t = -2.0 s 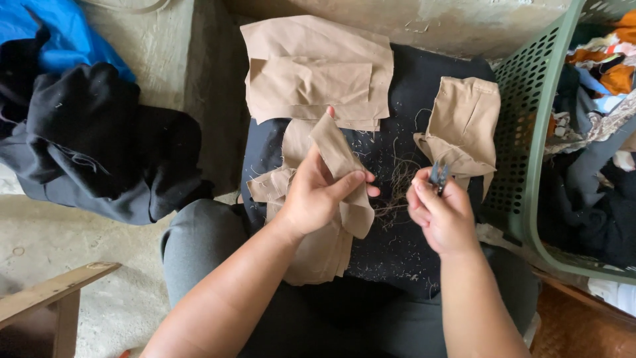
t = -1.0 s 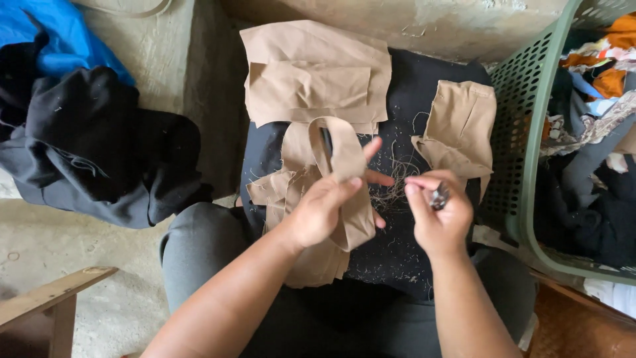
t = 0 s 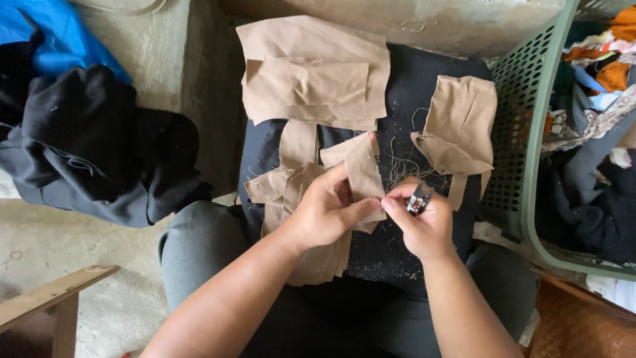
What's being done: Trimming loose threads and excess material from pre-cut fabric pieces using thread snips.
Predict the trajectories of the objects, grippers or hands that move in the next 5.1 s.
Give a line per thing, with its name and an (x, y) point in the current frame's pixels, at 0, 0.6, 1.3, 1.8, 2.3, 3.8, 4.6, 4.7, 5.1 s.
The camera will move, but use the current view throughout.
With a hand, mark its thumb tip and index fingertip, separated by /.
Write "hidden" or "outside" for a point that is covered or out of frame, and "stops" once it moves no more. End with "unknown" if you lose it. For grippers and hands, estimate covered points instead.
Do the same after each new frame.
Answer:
metal thread snips: (419, 199) (447, 174) (455, 180) (449, 184) (414, 200) (421, 187) (411, 188) (399, 194) (384, 198)
long beige fabric strip: (362, 174) (332, 159) (268, 145) (260, 125) (359, 167) (281, 134) (308, 134) (309, 137) (319, 137)
left hand: (380, 208)/(383, 183) (346, 167)/(337, 132) (248, 124)/(215, 102) (266, 137)/(235, 89) (381, 203)/(385, 168) (289, 122)/(273, 107) (332, 151)/(296, 77) (343, 169)/(292, 86) (353, 193)/(332, 156)
right hand: (384, 199)/(386, 202) (432, 174)/(429, 176) (446, 177)/(451, 184) (431, 177)/(437, 179) (384, 200)/(382, 195) (416, 195)/(419, 201) (394, 184)/(396, 176) (381, 191)/(380, 184) (366, 196)/(366, 190)

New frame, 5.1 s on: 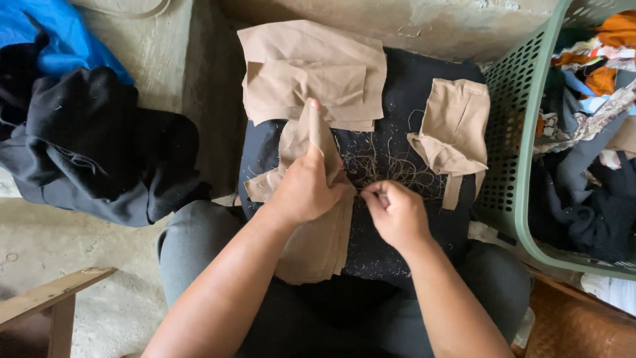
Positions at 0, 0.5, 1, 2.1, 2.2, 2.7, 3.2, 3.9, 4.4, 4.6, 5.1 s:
metal thread snips: (384, 199) (408, 187) (451, 172) (406, 197) (408, 196) (409, 192) (411, 192) (407, 192) (407, 196) (409, 201) (420, 185)
long beige fabric strip: (320, 139) (341, 151) (340, 152) (364, 166) (365, 166) (362, 165) (360, 168) (356, 166) (340, 166) (327, 156) (338, 160)
left hand: (353, 193)/(333, 157) (359, 213)/(340, 117) (345, 203)/(340, 118) (371, 203)/(387, 154) (372, 201)/(386, 143) (369, 201)/(382, 139) (370, 201)/(377, 135) (365, 188)/(384, 171) (347, 153)/(354, 159) (317, 127)/(331, 138) (354, 184)/(333, 148)
right hand: (366, 197)/(365, 192) (385, 189)/(387, 187) (424, 175)/(427, 174) (374, 196)/(373, 198) (376, 196)/(377, 199) (377, 192)/(375, 190) (382, 189)/(379, 192) (375, 191)/(372, 195) (379, 196)/(376, 204) (385, 203)/(382, 215) (405, 185)/(395, 190)

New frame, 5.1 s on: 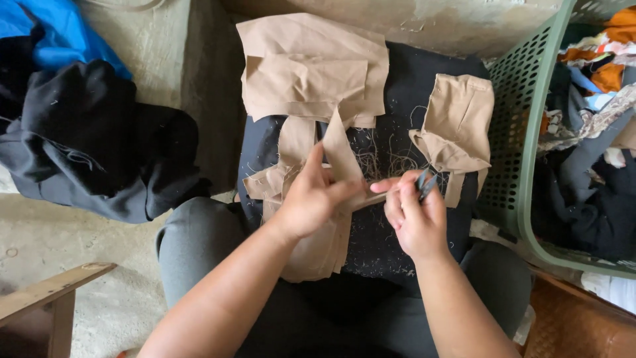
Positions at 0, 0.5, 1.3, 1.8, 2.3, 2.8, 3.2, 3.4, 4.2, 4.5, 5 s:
metal thread snips: (424, 186) (432, 183) (426, 183) (405, 240) (425, 205) (424, 204) (442, 178) (426, 186) (408, 203) (383, 222) (417, 201)
long beige fabric strip: (341, 159) (353, 164) (331, 150) (310, 156) (314, 156) (296, 145) (301, 137) (312, 132) (368, 162) (348, 177) (358, 182)
left hand: (357, 184)/(336, 147) (375, 218)/(382, 183) (349, 166)/(342, 124) (298, 126)/(278, 98) (295, 127)/(277, 97) (273, 116)/(247, 90) (296, 124)/(278, 90) (326, 140)/(311, 96) (378, 216)/(386, 172) (358, 183)/(359, 150) (374, 203)/(378, 160)
right hand: (409, 185)/(399, 190) (429, 175)/(422, 174) (406, 182)/(399, 184) (382, 253)/(388, 261) (416, 199)/(412, 210) (407, 208)/(416, 226) (412, 174)/(422, 167) (405, 174)/(424, 144) (372, 201)/(375, 197) (353, 234)/(358, 236) (385, 205)/(381, 196)

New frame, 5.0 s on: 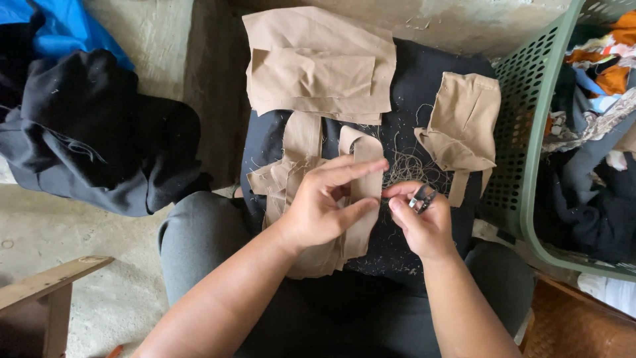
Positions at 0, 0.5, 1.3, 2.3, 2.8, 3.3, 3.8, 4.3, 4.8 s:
metal thread snips: (421, 200) (423, 198) (417, 197) (420, 206) (436, 214) (436, 203) (442, 196) (480, 166) (478, 172)
long beige fabric strip: (365, 179) (372, 183) (367, 179) (318, 150) (289, 140) (317, 150) (316, 133) stops
left hand: (380, 201)/(386, 157) (386, 206)/(395, 166) (382, 208)/(381, 150) (289, 116)/(254, 75) (244, 102)/(215, 78) (349, 164)/(320, 117) (363, 190)/(357, 184) (352, 203)/(350, 191) (365, 189)/(355, 180)
right hand: (389, 203)/(384, 194) (389, 197)/(387, 197) (388, 196)/(386, 195) (406, 216)/(408, 224) (431, 220)/(433, 228) (421, 209)/(424, 221) (433, 195)/(428, 202) (464, 158)/(461, 166) (459, 170)/(458, 180)

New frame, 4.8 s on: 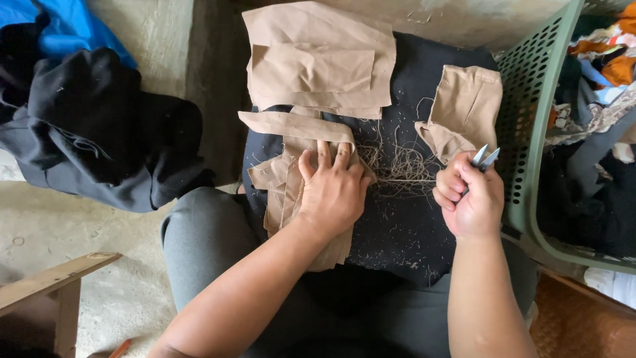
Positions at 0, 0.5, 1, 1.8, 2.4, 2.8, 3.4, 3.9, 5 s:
metal thread snips: (480, 164) (480, 185) (475, 181) (408, 204) (438, 208) (447, 195) (392, 181) (391, 200) (416, 178)
long beige fabric strip: (320, 129) (319, 128) (320, 124) (348, 151) (346, 153) (337, 142) (295, 121) (350, 159) (263, 133)
left hand: (366, 183)/(356, 174) (373, 191)/(357, 171) (381, 172)/(359, 160) (354, 152)/(337, 114) (290, 109)/(277, 87) (261, 97)/(240, 73) (239, 97)/(204, 70) (356, 183)/(348, 129) (230, 113)/(233, 74)
right hand: (461, 163)/(459, 173) (453, 197)/(452, 204) (443, 182)/(445, 180) (377, 202)/(380, 196) (408, 217)/(436, 228) (423, 206)/(435, 208) (366, 185)/(382, 166) (358, 208)/(369, 203) (401, 168)/(394, 154)

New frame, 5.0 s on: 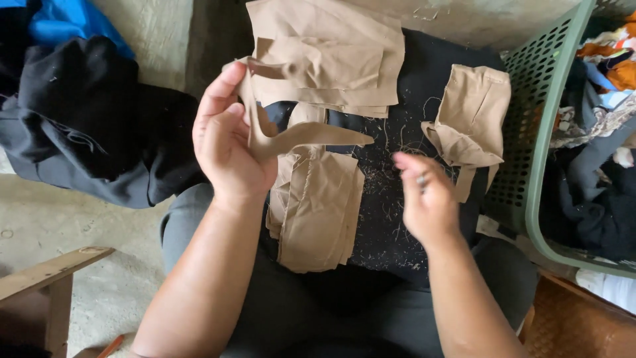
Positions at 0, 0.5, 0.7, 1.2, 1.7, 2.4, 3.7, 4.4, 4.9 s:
metal thread snips: (422, 181) (446, 183) (455, 184) (403, 219) (428, 196) (436, 185) (430, 188) (437, 182) (428, 185)
long beige fabric strip: (268, 134) (287, 142) (330, 162) (355, 164) (373, 179) (381, 183) (379, 177) (380, 178) (376, 174)
tangle of loose beige threads: (407, 174) (415, 177) (429, 161) stops
left hand: (234, 112)/(238, 71) (271, 140)/(269, 91) (324, 196)/(331, 144) (359, 176)/(348, 110) (378, 188)/(378, 140) (390, 194)/(398, 150) (387, 196)/(388, 146) (389, 198)/(391, 143) (385, 194)/(382, 137)
right hand: (408, 171)/(400, 156) (409, 179)/(405, 154) (447, 169)/(438, 152) (372, 223)/(370, 221) (400, 196)/(396, 179) (407, 188)/(400, 180) (398, 192)/(398, 188) (408, 189)/(404, 185) (399, 197)/(396, 187)

